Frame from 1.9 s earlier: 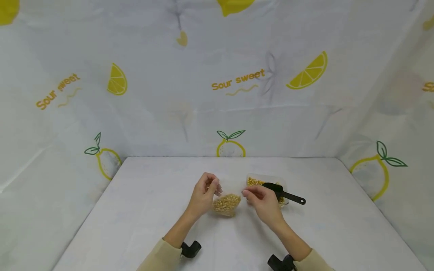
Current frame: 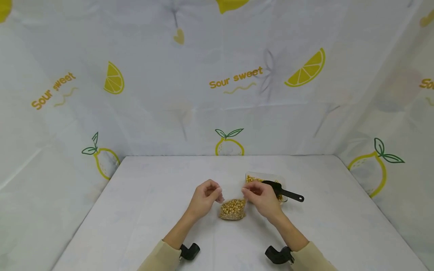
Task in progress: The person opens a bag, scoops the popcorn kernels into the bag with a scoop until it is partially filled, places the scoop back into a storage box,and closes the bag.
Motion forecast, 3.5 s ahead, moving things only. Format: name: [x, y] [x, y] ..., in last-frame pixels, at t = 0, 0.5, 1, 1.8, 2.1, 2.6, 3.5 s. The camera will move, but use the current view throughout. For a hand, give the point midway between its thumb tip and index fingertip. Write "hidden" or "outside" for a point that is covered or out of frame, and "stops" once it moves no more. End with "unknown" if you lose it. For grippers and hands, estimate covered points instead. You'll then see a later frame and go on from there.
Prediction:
left hand: [226, 191] [232, 193] [232, 192] [236, 193] [240, 192] [242, 193] [230, 192]

